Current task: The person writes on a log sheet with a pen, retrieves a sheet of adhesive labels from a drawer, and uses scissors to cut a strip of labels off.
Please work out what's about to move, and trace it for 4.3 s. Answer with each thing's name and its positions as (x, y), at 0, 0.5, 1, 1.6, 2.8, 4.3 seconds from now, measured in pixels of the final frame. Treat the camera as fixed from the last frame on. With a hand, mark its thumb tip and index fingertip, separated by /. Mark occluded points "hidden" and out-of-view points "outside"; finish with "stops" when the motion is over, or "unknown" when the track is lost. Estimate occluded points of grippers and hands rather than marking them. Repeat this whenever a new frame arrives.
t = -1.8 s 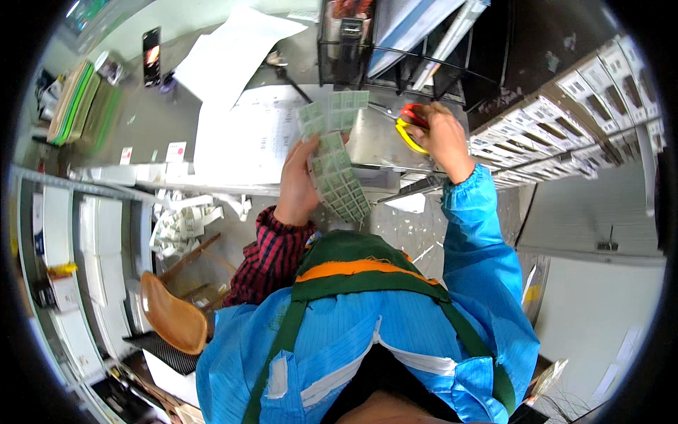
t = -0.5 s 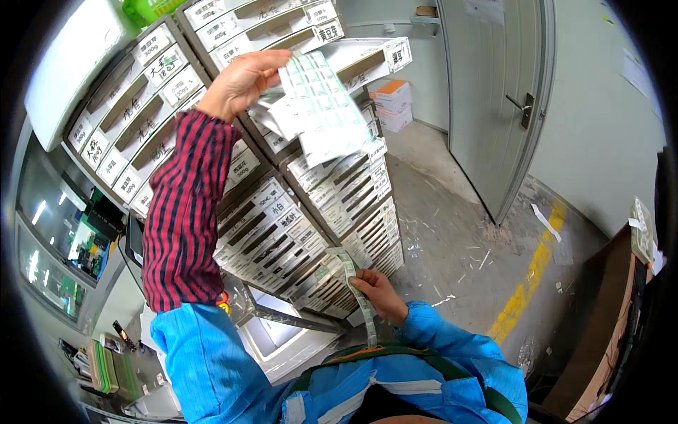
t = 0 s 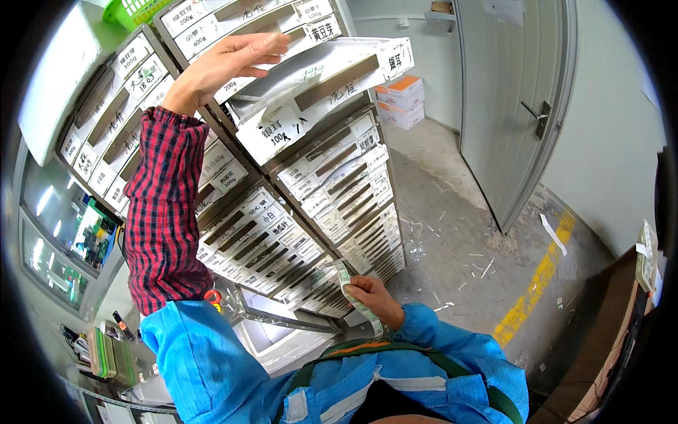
long green label strip: (357, 300) (345, 310) (277, 325) (198, 377) hidden hidden
left hand: (276, 43)/(284, 46) (273, 84)/(277, 70) (228, 320)/(241, 307) (163, 396)/(170, 363) (175, 343)/(166, 341) (177, 343)/(172, 343)
right hand: (346, 290)/(341, 291) (331, 298)/(328, 298) (264, 316)/(266, 326) (188, 371)/(184, 374) (164, 329)/(167, 329) (170, 337)/(172, 334)

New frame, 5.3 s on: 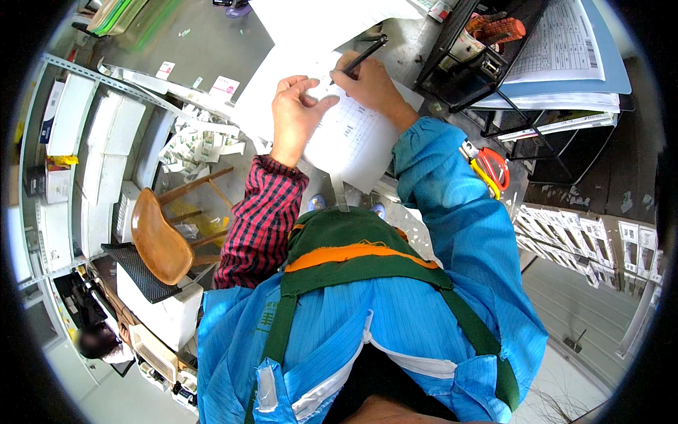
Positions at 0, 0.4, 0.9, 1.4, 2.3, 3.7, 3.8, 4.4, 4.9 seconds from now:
black pen: (361, 58) (364, 54) (368, 51) (376, 50) (387, 51) (397, 64) stops
loose white paper sheets: (328, 16) (328, 16) (328, 16) (328, 16) (335, 14) (349, 18) stops
left hand: (335, 101)/(317, 84) (335, 101)/(317, 84) (336, 104)/(323, 90) (326, 153)/(336, 116) outside (313, 170)/(344, 129) (313, 169)/(344, 129) stops
right hand: (334, 74)/(342, 73) (335, 75)/(342, 74) (339, 66)/(345, 73) (347, 62)/(351, 75) (377, 65)/(373, 83) (367, 71)/(362, 76) stops

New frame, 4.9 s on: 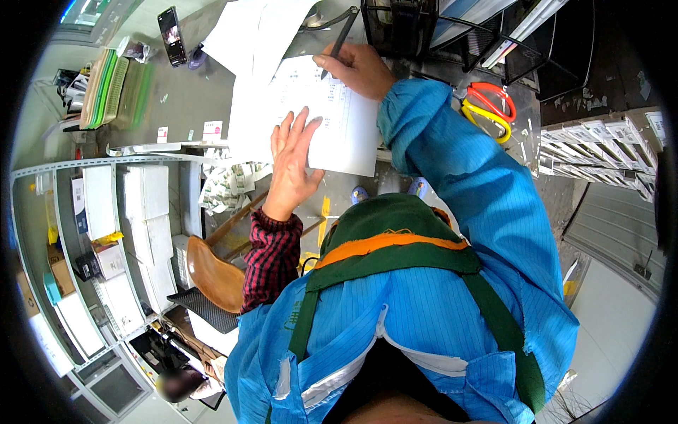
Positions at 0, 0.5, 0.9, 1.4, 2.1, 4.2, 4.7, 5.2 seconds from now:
black pen: (340, 41) (338, 42) (334, 42) (326, 51) (330, 69) stops
left hand: (317, 166)/(322, 122) (316, 165)/(321, 128) (316, 165)/(322, 128) (319, 164)/(322, 126) (324, 157)/(322, 118) (455, 239)/(458, 222) (452, 252)/(452, 235) (446, 263)/(447, 248)
right hand: (318, 63)/(321, 68) (317, 64)/(319, 66) (317, 61)/(326, 69) (326, 66)/(331, 51) (361, 178)/(363, 159) unknown

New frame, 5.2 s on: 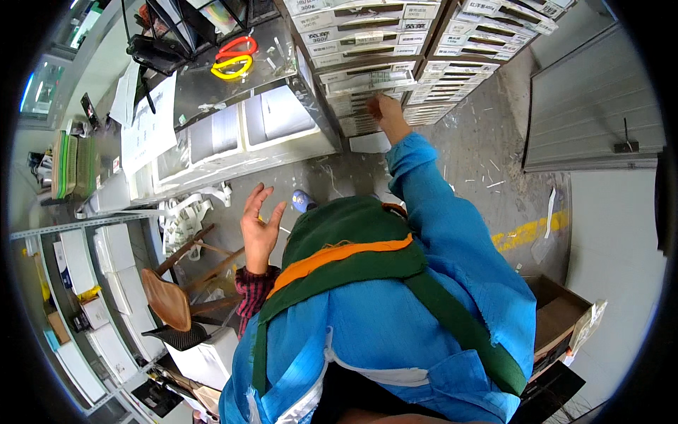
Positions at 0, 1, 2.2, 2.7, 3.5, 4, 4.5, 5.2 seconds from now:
short white label strip: hidden hidden hidden hidden (333, 145) (303, 149) (257, 154) (190, 191)
white label drawer: (369, 84) (369, 80) (377, 134) stops
left hand: (281, 206)/(270, 190) (295, 223)/(284, 207) (311, 219)/(304, 201) (307, 219)/(299, 201) (326, 145)/(331, 143) (291, 150)/(297, 143) (244, 161)/(250, 155) (184, 199)/(185, 193)
right hand: (377, 90)/(373, 92) (358, 76)/(356, 79) (366, 106)/(364, 96) (349, 114)/(346, 110) (363, 155)/(360, 142) (330, 145)/(323, 146) (312, 152)/(305, 152) (320, 132)/(317, 132)

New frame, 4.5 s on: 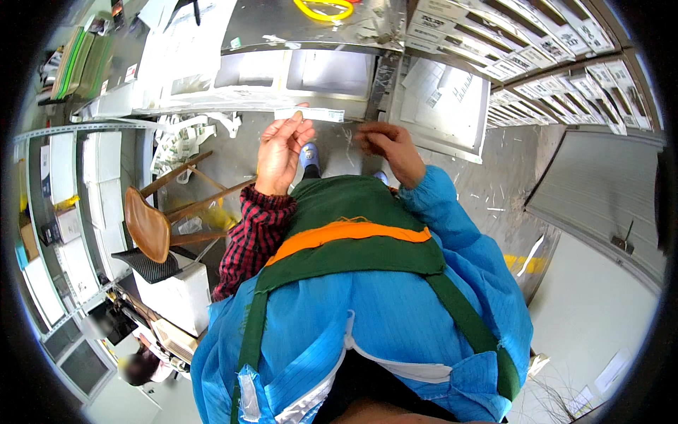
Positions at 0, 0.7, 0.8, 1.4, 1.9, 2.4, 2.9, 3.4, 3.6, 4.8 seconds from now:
black pen: (197, 12) (197, 12) (197, 12) (200, 1) (203, 8) (208, 5) (206, 7) (207, 6) (206, 7) outside
short white label strip: (312, 113) (215, 127) (186, 118) (173, 71) (193, 60) (184, 63) stops
left hand: (295, 116)/(303, 112) (206, 136)/(209, 128) (177, 128)/(180, 119) (175, 76)/(174, 63) (190, 66)/(196, 51) (188, 66)/(188, 56) stops
right hand: (370, 133)/(360, 127) (385, 115)/(379, 111) (340, 89)/(333, 88) (210, 14)/(222, 6) (197, 22)/(201, 21) (202, 28)/(207, 26) (199, 30)/(205, 26) (201, 30)/(207, 25) (200, 31)/(207, 26) (195, 12)/(205, 23)

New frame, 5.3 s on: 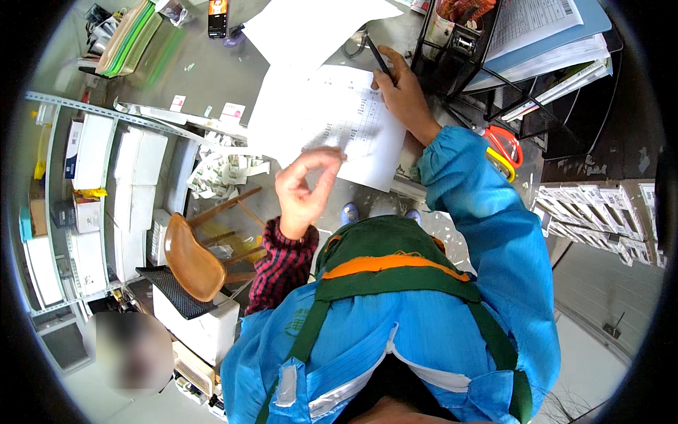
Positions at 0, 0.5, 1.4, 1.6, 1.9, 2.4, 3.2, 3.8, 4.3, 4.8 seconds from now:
black pen: (378, 58) (375, 42) (388, 60) stops
short white label strip: (335, 155) (375, 212) (364, 222) (379, 224) (361, 211) (259, 117) (285, 70) (286, 59) (296, 64) hidden
left hand: (335, 167)/(337, 161) (361, 212)/(363, 208) (364, 227)/(366, 220) (366, 228)/(369, 222) (337, 215)/(340, 209) (249, 127)/(255, 111) (278, 73)/(280, 64) (281, 67)/(283, 62) (293, 67)/(292, 59) (301, 71)/(294, 58)
right hand: (374, 75)/(378, 53) (376, 69)/(366, 48) (429, 28)/(396, 11) outside (578, 7)/outside (634, 84)/(603, 27) (410, 112)/(399, 108) (404, 127)/(397, 120) stops

